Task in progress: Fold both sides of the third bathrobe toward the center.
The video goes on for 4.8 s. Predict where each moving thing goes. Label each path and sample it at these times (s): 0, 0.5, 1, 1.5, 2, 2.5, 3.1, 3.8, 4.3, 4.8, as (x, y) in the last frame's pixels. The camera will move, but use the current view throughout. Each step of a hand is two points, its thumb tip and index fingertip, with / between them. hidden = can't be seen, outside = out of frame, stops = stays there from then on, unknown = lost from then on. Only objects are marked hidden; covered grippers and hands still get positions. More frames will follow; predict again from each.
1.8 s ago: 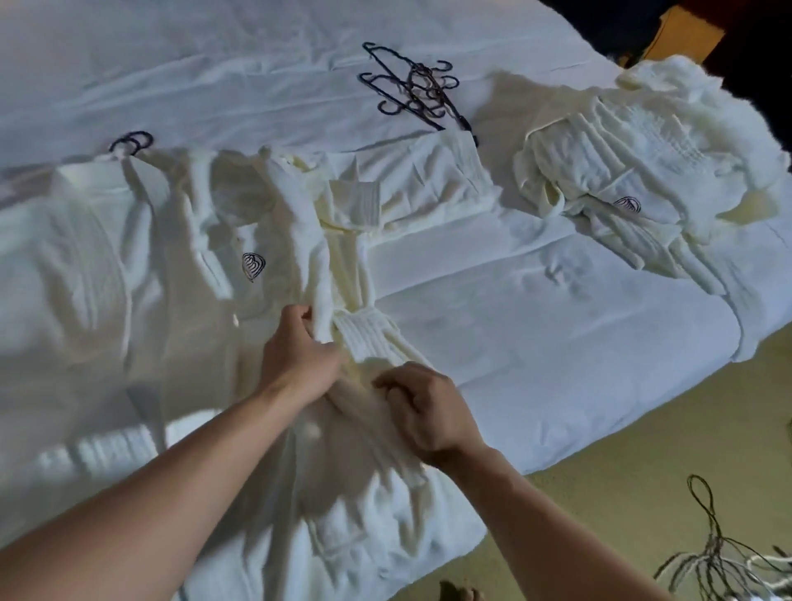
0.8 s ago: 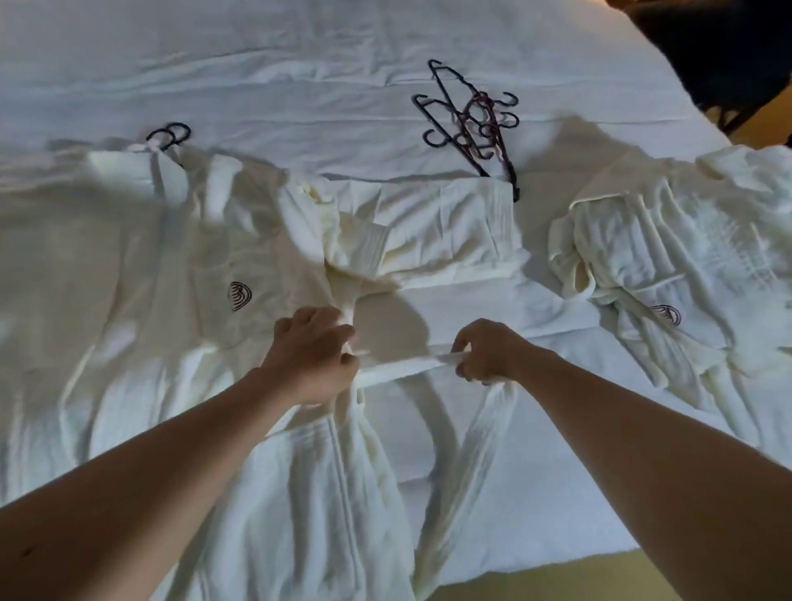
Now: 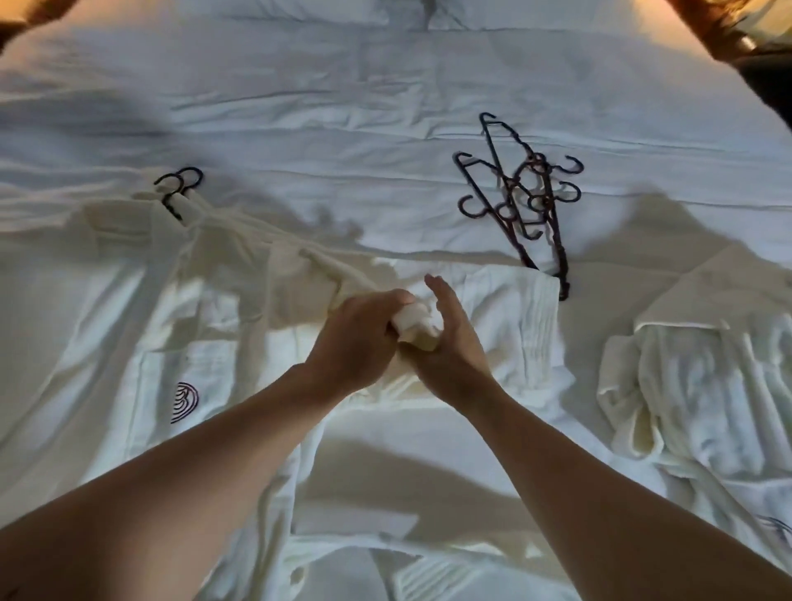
white bathrobe with chest logo: (124, 459) (201, 399) (270, 345) (227, 356) (179, 433) (174, 480) (59, 537) outside outside outside
left hand: (393, 322)/(417, 311) (429, 317)/(427, 277) (448, 302)/(441, 256) (430, 293)/(425, 257) (282, 255)/(288, 244) (286, 260)/(289, 231) (60, 523)/(18, 507) outside outside outside
right hand: (402, 345)/(418, 280) (509, 309)/(515, 313) (504, 335)/(542, 292) (484, 326)/(489, 264) (420, 315)/(430, 281) (423, 321)/(444, 291) (293, 520)/(294, 551) (286, 583)/outside outside outside

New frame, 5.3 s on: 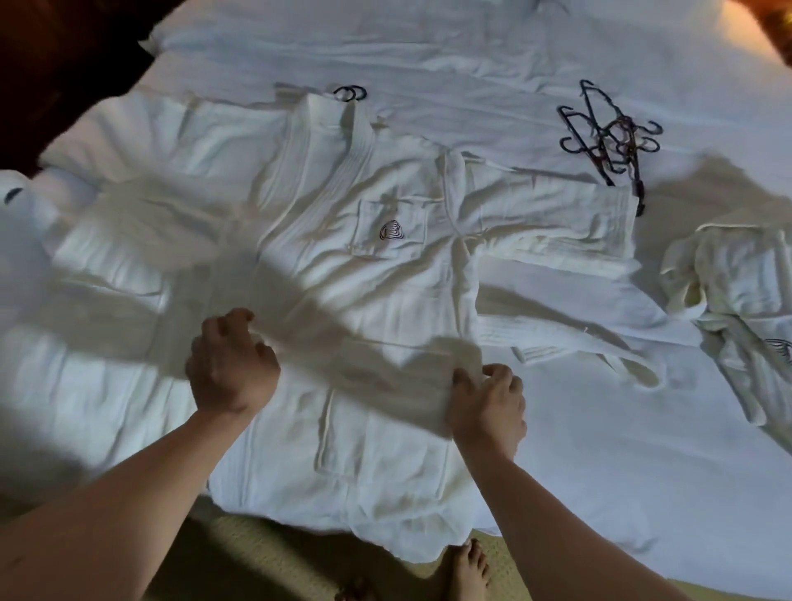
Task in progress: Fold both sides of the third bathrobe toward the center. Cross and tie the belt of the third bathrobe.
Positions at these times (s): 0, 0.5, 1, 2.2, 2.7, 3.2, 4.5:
white bathrobe with chest logo: (266, 304) (275, 307) (286, 301) (309, 241) (319, 242) (308, 251) (284, 270)
white bathrobe belt: (569, 338) (569, 338) (569, 338) hidden hidden hidden (541, 332)
left hand: (257, 351)/(249, 321) (316, 295)/(307, 283) (319, 223)/(311, 232) (300, 100)/(291, 109) (319, 109)/(304, 127) (331, 110)/(324, 99) (462, 282)/(453, 255)
right hand: (467, 372)/(482, 377) (408, 327)/(425, 312) (381, 223)/(382, 205) (376, 129)/(382, 135) (374, 131)/(383, 139) (382, 123)/(398, 121) (608, 289)/(598, 293)

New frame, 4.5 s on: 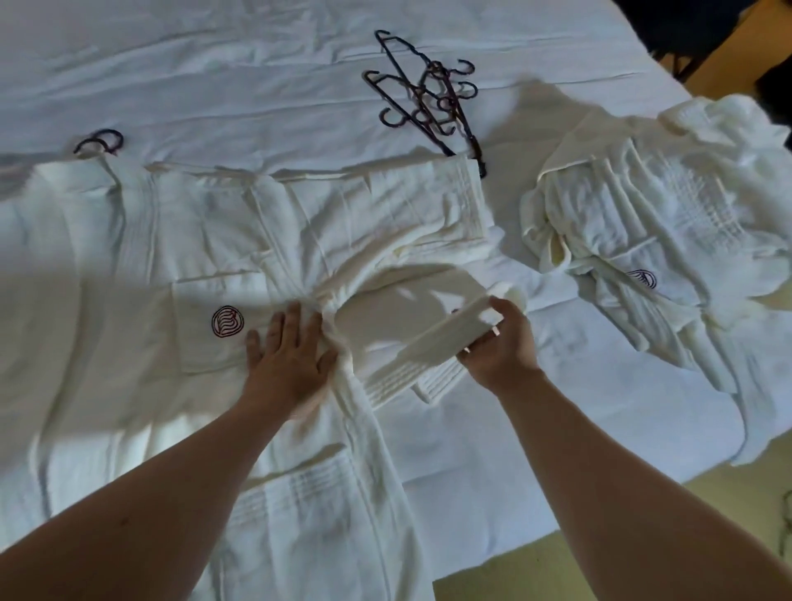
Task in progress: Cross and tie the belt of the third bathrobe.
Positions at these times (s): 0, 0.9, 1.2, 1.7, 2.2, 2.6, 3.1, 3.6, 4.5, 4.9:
white bathrobe belt: (439, 347) (129, 396) (94, 411) (39, 433) outside hidden (178, 395) outside outside outside
left hand: (334, 349)/(314, 313) outside outside outside unknown
right hand: (481, 300)/(474, 300) (68, 440)/(70, 402) (33, 446)/(73, 416) (18, 457)/(46, 436) unknown

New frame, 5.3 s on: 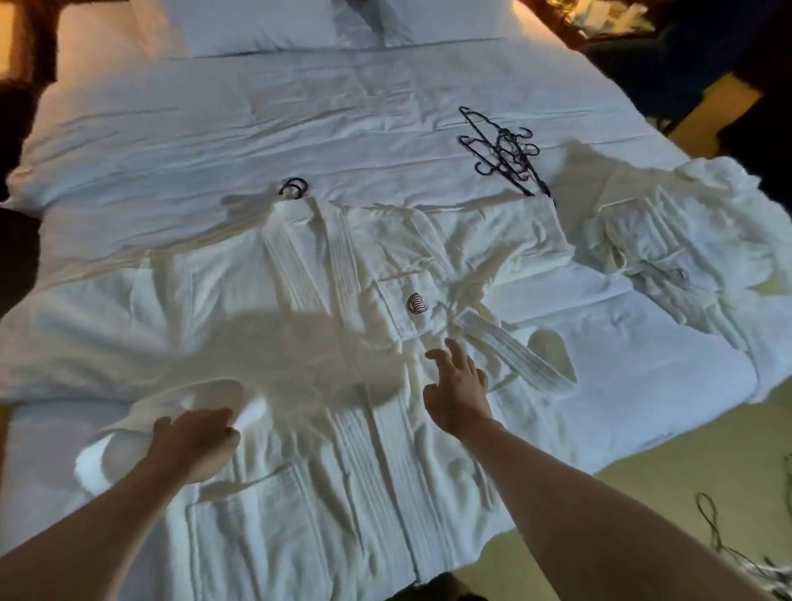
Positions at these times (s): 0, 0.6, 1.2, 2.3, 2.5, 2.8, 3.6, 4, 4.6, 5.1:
white bathrobe belt: (198, 399) (289, 420) (557, 219) (426, 286) (433, 283) (392, 342) (369, 351) (370, 401) (365, 404) (363, 403)
left hand: (228, 427)/(226, 427) (298, 390)/(300, 394) (322, 199)/(321, 182) (472, 276)/(433, 263) (429, 311)/(399, 312) (351, 346)/(367, 346) (337, 346)/(347, 362) (265, 404)/(262, 426) (327, 391)/(317, 398) (307, 405)/(301, 399)
right hand: (436, 390)/(428, 356) (544, 342)/(542, 336) (544, 117)/(529, 153) (429, 212)/(412, 273) (431, 215)/(424, 246) (405, 351)/(408, 354) (404, 347)/(391, 351) (491, 353)/(491, 383) (399, 368)/(407, 375) (404, 362)/(415, 372)

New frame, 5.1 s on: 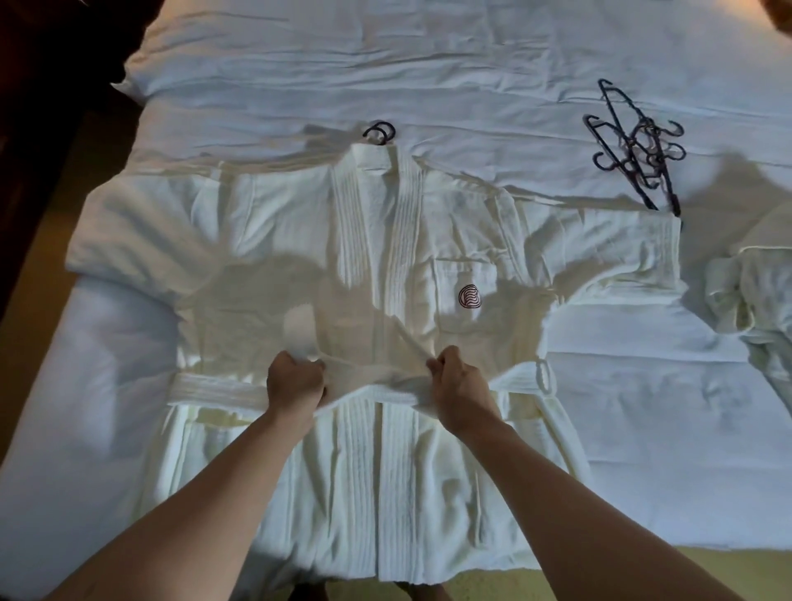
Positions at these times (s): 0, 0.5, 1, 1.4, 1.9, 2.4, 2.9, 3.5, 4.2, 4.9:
white bathrobe with chest logo: (377, 359) (377, 359) (377, 359) (377, 359) (377, 359) (377, 359) (377, 359) (377, 372) (361, 327) (361, 327)
white bathrobe belt: (377, 384) (400, 376) (403, 356) (387, 362) (388, 354) (382, 366) stops
left hand: (320, 366)/(317, 359) (395, 342)/(407, 348) (378, 368)/(376, 378) (368, 337)/(372, 352) (372, 339)/(369, 350) (371, 357)/(377, 358) (307, 357)/(296, 339) (219, 380)/(179, 393) (228, 380)/(195, 377) (562, 365)/(537, 341)
right hand: (434, 358)/(443, 373) (408, 343)/(404, 365) (420, 319)/(398, 331) (410, 374)/(388, 359) (416, 375)/(396, 334) (403, 380)/(389, 367) (481, 400)/(454, 361) (514, 375)/(543, 380) (532, 393)/(553, 363) (642, 415)/(638, 388)

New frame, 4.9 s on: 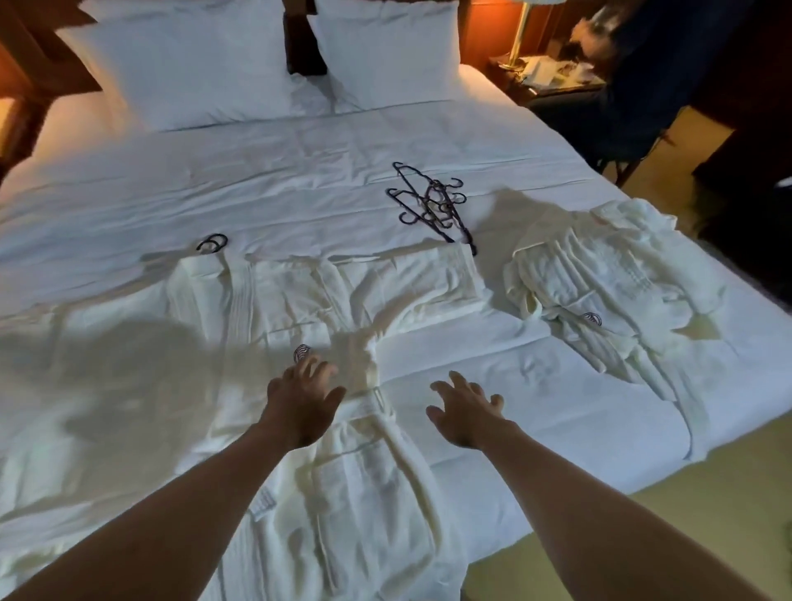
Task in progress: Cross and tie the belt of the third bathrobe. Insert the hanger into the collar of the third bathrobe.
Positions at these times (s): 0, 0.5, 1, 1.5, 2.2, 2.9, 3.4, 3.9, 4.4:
white bathrobe with chest logo: (217, 427) (217, 427) (217, 427) (217, 427) (217, 427) (252, 407) (251, 391) (253, 391) (253, 385)
dark plastic hanger: (445, 208) (445, 208) (445, 208) (444, 208) (380, 207) (267, 274) (196, 288) (197, 291) (205, 275)
left hand: (343, 385)/(335, 373) (413, 306)/(402, 305) (414, 274)/(403, 258) (412, 281)/(399, 270) (374, 260)/(377, 261) (188, 316)/(176, 304) (204, 322)/(205, 317) (208, 322)/(206, 322) (217, 300)/(221, 305)
right hand: (431, 405)/(434, 384) (465, 284)/(474, 278) (444, 289)/(445, 273) (460, 229)/(465, 227) (428, 218)/(422, 217) (314, 268)/(308, 273) (226, 281)/(223, 284) (257, 283)/(247, 288) (258, 268)/(235, 257)

